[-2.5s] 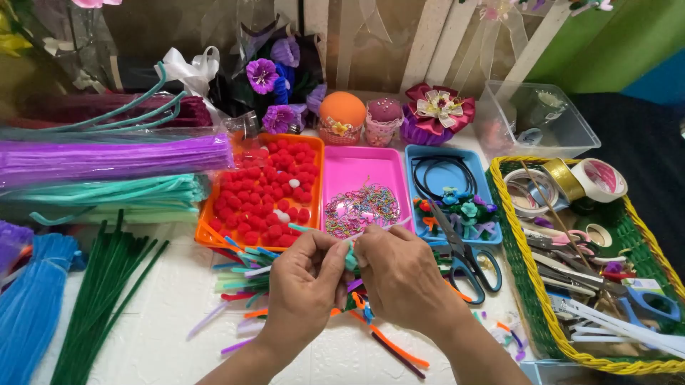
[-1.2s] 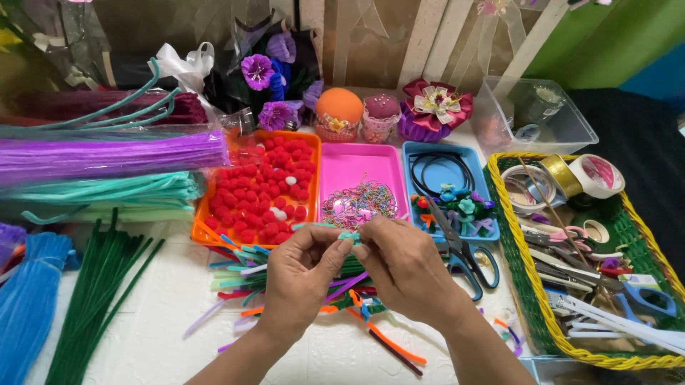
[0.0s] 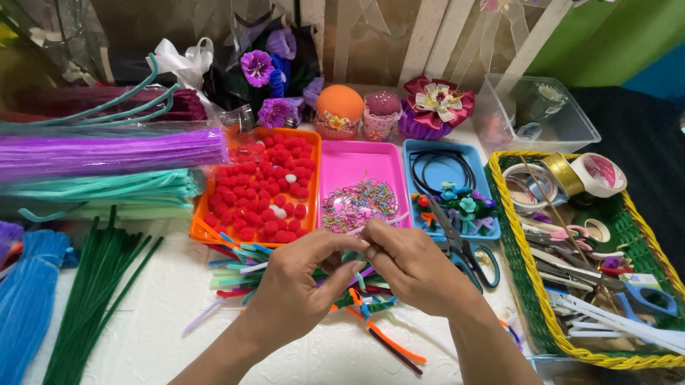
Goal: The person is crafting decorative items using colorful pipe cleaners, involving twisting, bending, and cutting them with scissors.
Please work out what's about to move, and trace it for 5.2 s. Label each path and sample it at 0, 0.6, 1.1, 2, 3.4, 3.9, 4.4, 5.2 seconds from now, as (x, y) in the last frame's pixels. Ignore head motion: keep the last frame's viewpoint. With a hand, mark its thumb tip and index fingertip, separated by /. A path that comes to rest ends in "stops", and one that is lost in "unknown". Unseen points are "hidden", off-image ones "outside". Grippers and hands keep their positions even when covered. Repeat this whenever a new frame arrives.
mint green pipe cleaner flower: (352, 258) (341, 253) (351, 251) (353, 275) (351, 213) (361, 223) (358, 218) (387, 228)
left hand: (360, 265)/(365, 248) (340, 236)/(338, 245) (346, 242)/(344, 247) (352, 262)/(347, 272) (347, 199)/(351, 205) (358, 213)/(358, 210) (353, 203)/(358, 205) (392, 244)/(388, 213)
right hand: (366, 248)/(369, 256) (353, 246)/(355, 266) (358, 248)/(359, 256) (360, 268)/(373, 277) (355, 221)/(355, 228) (371, 225)/(367, 230) (374, 220)/(360, 219) (389, 223)/(372, 237)

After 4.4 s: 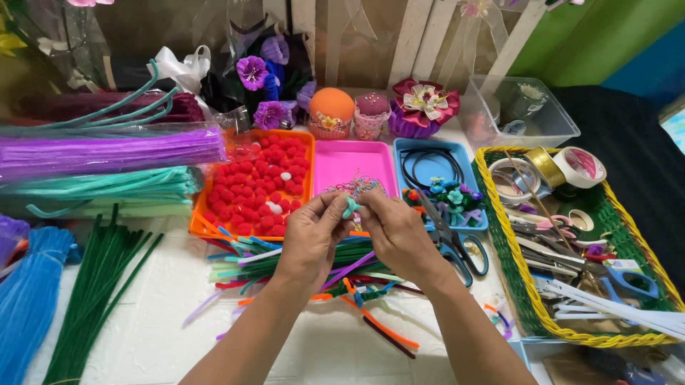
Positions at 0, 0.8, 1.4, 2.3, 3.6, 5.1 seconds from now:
mint green pipe cleaner flower: (350, 207) (376, 215) (358, 213) (366, 213) (364, 207) (358, 215)
left hand: (345, 194)/(350, 196) (382, 230)/(378, 202) (359, 213)/(358, 206) (358, 218)/(358, 209) (365, 215)/(365, 202) (354, 210)/(359, 202)
right hand: (364, 208)/(351, 209) (378, 210)/(362, 223) (387, 203)/(373, 215) (375, 215)/(368, 222) (370, 215)/(372, 211) (368, 216)/(363, 230)

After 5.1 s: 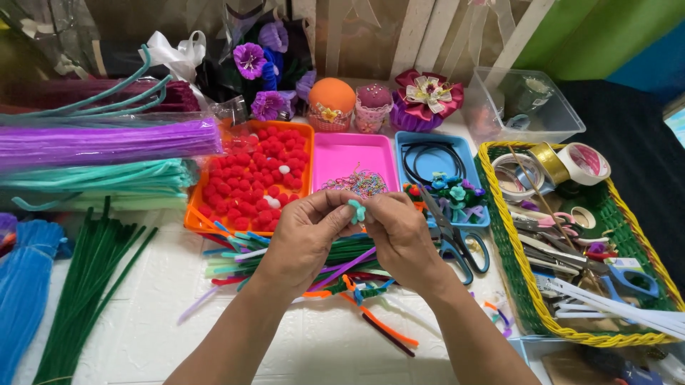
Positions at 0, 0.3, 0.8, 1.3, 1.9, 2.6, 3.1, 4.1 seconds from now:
mint green pipe cleaner flower: (356, 211) (369, 199) (354, 203) (357, 209) (363, 217) (299, 180) (318, 206) (295, 197)
left hand: (353, 205)/(358, 198) (346, 199)/(364, 192) (364, 212)/(362, 192) (365, 221)/(362, 196) (358, 214)/(364, 203) (298, 188)/(301, 176) (316, 209)/(326, 195) (291, 190)/(299, 187)
right hand: (368, 212)/(361, 227) (378, 200)/(369, 220) (368, 206)/(359, 211) (370, 208)/(364, 204) (371, 210)/(371, 216) (413, 183)/(407, 187) (367, 221)/(363, 223) (339, 262)/(339, 268)

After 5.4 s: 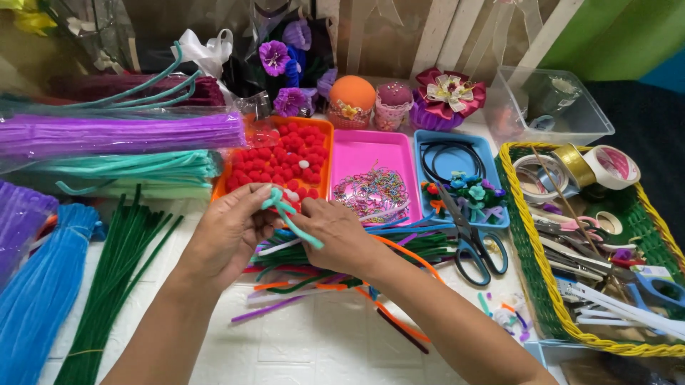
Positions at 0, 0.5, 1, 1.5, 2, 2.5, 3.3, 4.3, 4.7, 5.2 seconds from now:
mint green pipe cleaner flower: (276, 201) (252, 245) (257, 259) (288, 271) (302, 283) (338, 316) (341, 251) stops
blue pipe cleaner: (375, 230) (363, 228) (280, 212) (353, 172) (404, 173) (525, 147) (371, 204) (354, 197) (370, 206) (371, 210)
pale lavender pipe cleaner: (369, 217) (369, 217) (369, 218) (352, 230) (350, 269) stops
left hand: (270, 189)/(280, 190) (244, 232)/(254, 241) (253, 245)/(263, 249) (291, 254)/(308, 247) (310, 262)/(325, 248) (352, 299)/(370, 294) (342, 215)/(344, 202) (341, 190)/(341, 190) (356, 202)/(364, 195) (360, 200)/(367, 199)
right hand: (304, 238)/(301, 231) (292, 248)/(290, 246) (288, 218)/(293, 218) (352, 165)/(363, 176) (419, 153)/(420, 160) (647, 42)/(646, 49) (393, 207)/(391, 223) (368, 209)/(357, 216) (387, 204)/(372, 217) (387, 217)/(373, 232)

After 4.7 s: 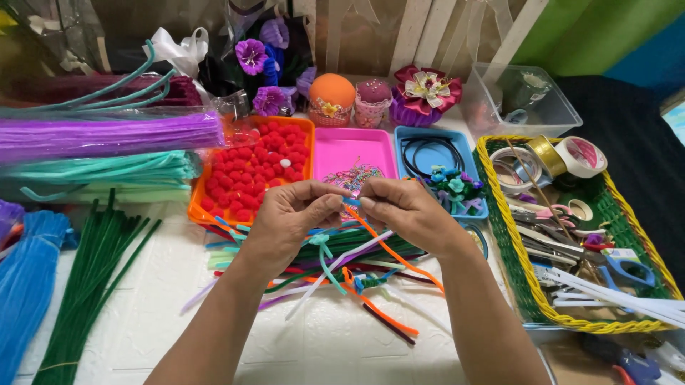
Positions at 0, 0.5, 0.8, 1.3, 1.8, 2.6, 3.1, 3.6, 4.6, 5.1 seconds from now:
blue pipe cleaner: (351, 202) (353, 206) (354, 209) (362, 220) (345, 201) (351, 208) (355, 216) (350, 217) hidden hidden
left hand: (337, 197)/(345, 191) (341, 196)/(347, 195) (343, 197)/(348, 196) (349, 220)/(350, 218) (338, 191)/(344, 198) (350, 197)/(355, 201) (350, 208)/(350, 208) (350, 208)/(355, 214) (344, 198)/(346, 191) (346, 212)/(347, 201)
right hand: (368, 198)/(354, 212) (368, 212)/(355, 226) (369, 214)/(347, 219) (384, 215)/(367, 223) (354, 211)/(352, 224) (356, 212)/(352, 226) (365, 215)/(360, 229) (359, 216)/(352, 229) (352, 207)/(348, 220) (347, 212)/(344, 228)

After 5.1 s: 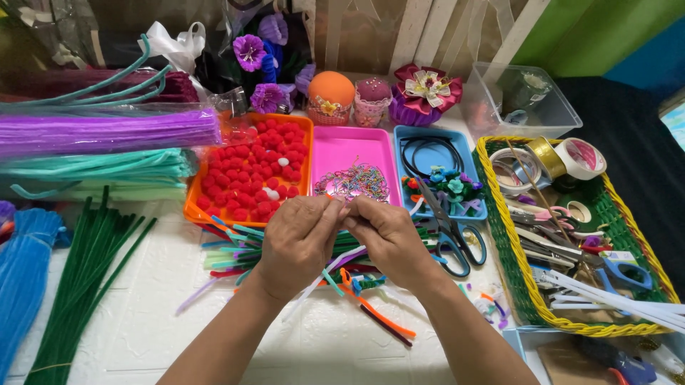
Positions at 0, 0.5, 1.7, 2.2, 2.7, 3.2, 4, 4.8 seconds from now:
mint green pipe cleaner flower: (329, 276) (329, 276) (330, 233) (341, 203) (349, 197) (354, 210) (345, 204) (341, 210)
blue pipe cleaner: hidden (351, 203) (366, 191) (359, 209) (388, 187) (367, 197) (351, 206) (354, 205)
left hand: (345, 213)/(346, 201) (334, 193)/(347, 197) (322, 233)/(329, 226) (328, 213)/(336, 206) (339, 212)/(337, 204) (348, 221)/(352, 198) (341, 209)/(343, 191) (350, 214)/(350, 198)
right hand: (346, 213)/(342, 229) (358, 208)/(356, 215) (379, 199)/(368, 205) (371, 213)/(362, 221) (370, 203)/(363, 207) (369, 208)/(363, 218) (365, 206)/(358, 217) (357, 212)/(355, 224)

